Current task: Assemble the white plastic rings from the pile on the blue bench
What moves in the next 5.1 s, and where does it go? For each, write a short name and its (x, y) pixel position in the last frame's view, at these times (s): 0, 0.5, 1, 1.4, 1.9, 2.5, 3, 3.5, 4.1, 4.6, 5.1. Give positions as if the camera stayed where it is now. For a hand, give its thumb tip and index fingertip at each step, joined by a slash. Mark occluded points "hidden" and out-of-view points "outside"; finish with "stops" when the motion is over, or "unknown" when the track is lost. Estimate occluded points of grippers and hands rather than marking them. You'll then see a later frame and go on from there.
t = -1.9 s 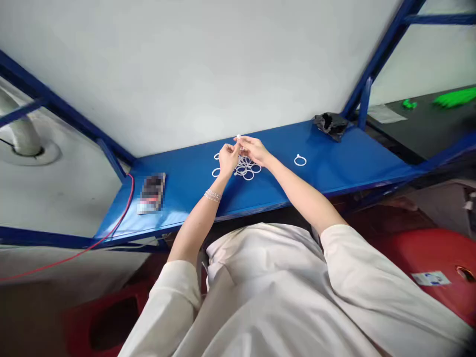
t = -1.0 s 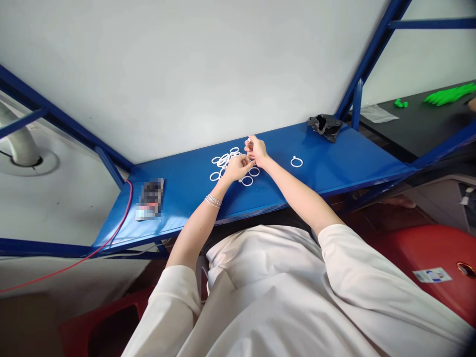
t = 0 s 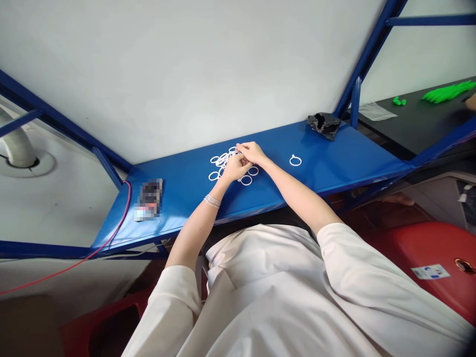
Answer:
white plastic ring: (295, 161) (295, 161) (258, 154) (237, 147) (240, 150) (241, 150) (239, 151) (240, 150) (239, 148) hidden hidden
left hand: (250, 163)/(246, 165) (255, 160)/(248, 165) (255, 152)/(250, 159) (239, 141)/(240, 151) (242, 140)/(238, 154) (243, 141)/(236, 156) (240, 142)/(236, 155) (242, 146)/(238, 157) (239, 141)/(238, 156) stops
right hand: (236, 145)/(237, 153) (287, 152)/(284, 148) (256, 151)/(257, 150) (235, 145)/(243, 146) (234, 134)/(249, 148) (235, 133)/(253, 145) (234, 135)/(250, 151) (234, 139)/(244, 155) (230, 141)/(240, 156) (236, 135)/(249, 153) (238, 131)/(251, 151)

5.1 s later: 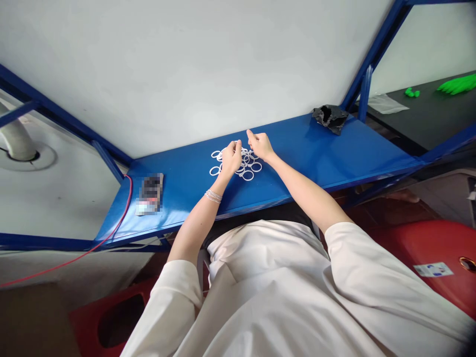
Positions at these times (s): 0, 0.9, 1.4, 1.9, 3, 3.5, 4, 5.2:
left hand: (242, 137)/(239, 152) (246, 139)/(241, 152) (245, 144)/(243, 152) stops
right hand: (240, 125)/(253, 145) (237, 131)/(248, 149) (241, 135)/(245, 146) stops

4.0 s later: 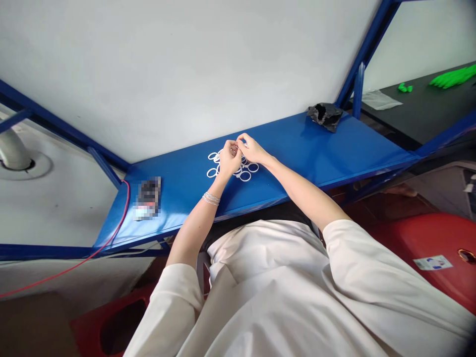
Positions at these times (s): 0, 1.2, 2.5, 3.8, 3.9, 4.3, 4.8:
pile of white plastic rings: (239, 167) (239, 167) (232, 161) (287, 150) stops
left hand: (241, 147)/(237, 147) (242, 148)/(240, 145) (224, 156)/(221, 145) (293, 138)/(287, 130) (284, 132)/(281, 129) (266, 159)/(264, 152) (274, 165)/(276, 163)
right hand: (236, 141)/(236, 143) (239, 139)/(238, 146) (236, 181)/(232, 146) (288, 159)/(286, 139) (292, 159)/(290, 139) (293, 158)/(290, 142) (291, 133)/(288, 130)

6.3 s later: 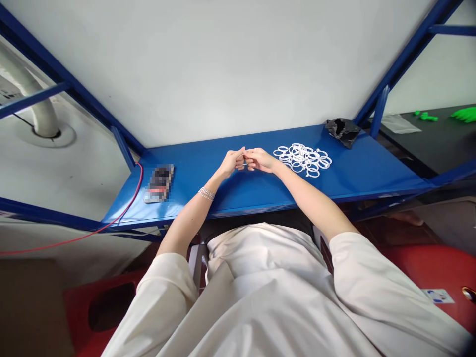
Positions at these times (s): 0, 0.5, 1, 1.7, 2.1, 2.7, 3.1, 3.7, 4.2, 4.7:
left hand: (250, 141)/(235, 160) (242, 136)/(233, 158) (248, 146)/(243, 150) (244, 147)/(243, 150) (245, 144)/(243, 148) (247, 147)/(244, 153) (246, 150)/(244, 154) (249, 156)/(247, 155) stops
right hand: (237, 149)/(246, 157) (237, 147)/(248, 155) (238, 146)/(247, 154) (243, 147)/(245, 153) (240, 151)/(239, 146) (247, 140)/(253, 157) (249, 138)/(255, 157) (243, 145)/(250, 162) (243, 146)/(251, 163) (241, 143)/(249, 164)

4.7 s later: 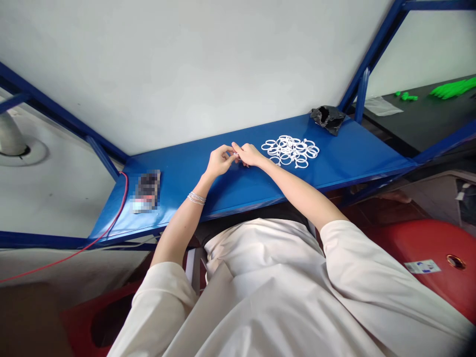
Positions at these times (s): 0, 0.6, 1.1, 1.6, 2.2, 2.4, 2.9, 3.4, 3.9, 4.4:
white plastic ring: (231, 154) (232, 152) (221, 155) (226, 153) (224, 154) (224, 155) hidden hidden hidden hidden
white plastic ring: hidden hidden (255, 138) (237, 151) (235, 154) (235, 155) (227, 150) stops
left hand: (239, 155)/(234, 155) (233, 157)/(229, 155) (228, 157)/(225, 153) (234, 156)/(233, 153) (230, 152)/(229, 151) (230, 155)/(229, 153) (228, 153)/(229, 154) (229, 151)/(228, 154) (234, 146)/(231, 148) (233, 147)/(232, 148)
right hand: (225, 141)/(237, 162) (258, 141)/(263, 141) (256, 141)/(251, 138) (234, 154)/(232, 147) (226, 151)/(234, 153) (224, 153)/(233, 156) (220, 150)/(234, 155) (217, 149)/(230, 155) (222, 143)/(233, 152) (224, 146)/(226, 149)

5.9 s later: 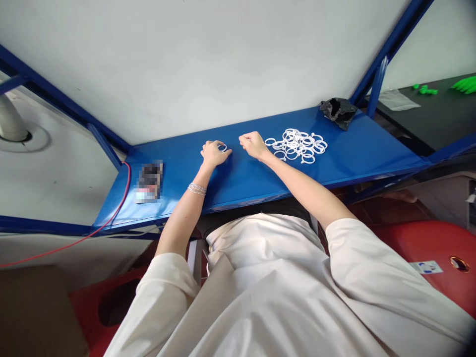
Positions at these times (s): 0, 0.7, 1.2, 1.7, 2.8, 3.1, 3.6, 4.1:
white plastic ring: (222, 147) (231, 150) (232, 151) (232, 152) (223, 151) (223, 150) (234, 150) hidden
white plastic ring: (270, 142) (270, 142) (270, 142) (270, 142) (257, 133) (239, 142) (236, 143) (234, 145)
left hand: (230, 151)/(224, 147) (232, 154)/(234, 144) (230, 149)/(233, 145) (226, 147)/(231, 145) (220, 151)/(221, 146) (227, 148)/(228, 141) (233, 142)/(231, 144) (238, 147)/(233, 146)
right hand: (238, 137)/(247, 146) (234, 145)/(236, 146) (235, 150)/(238, 145) (235, 157)/(236, 152) (251, 137)/(252, 131) (238, 144)/(235, 139) (230, 144)/(235, 144) (228, 144)/(234, 149)

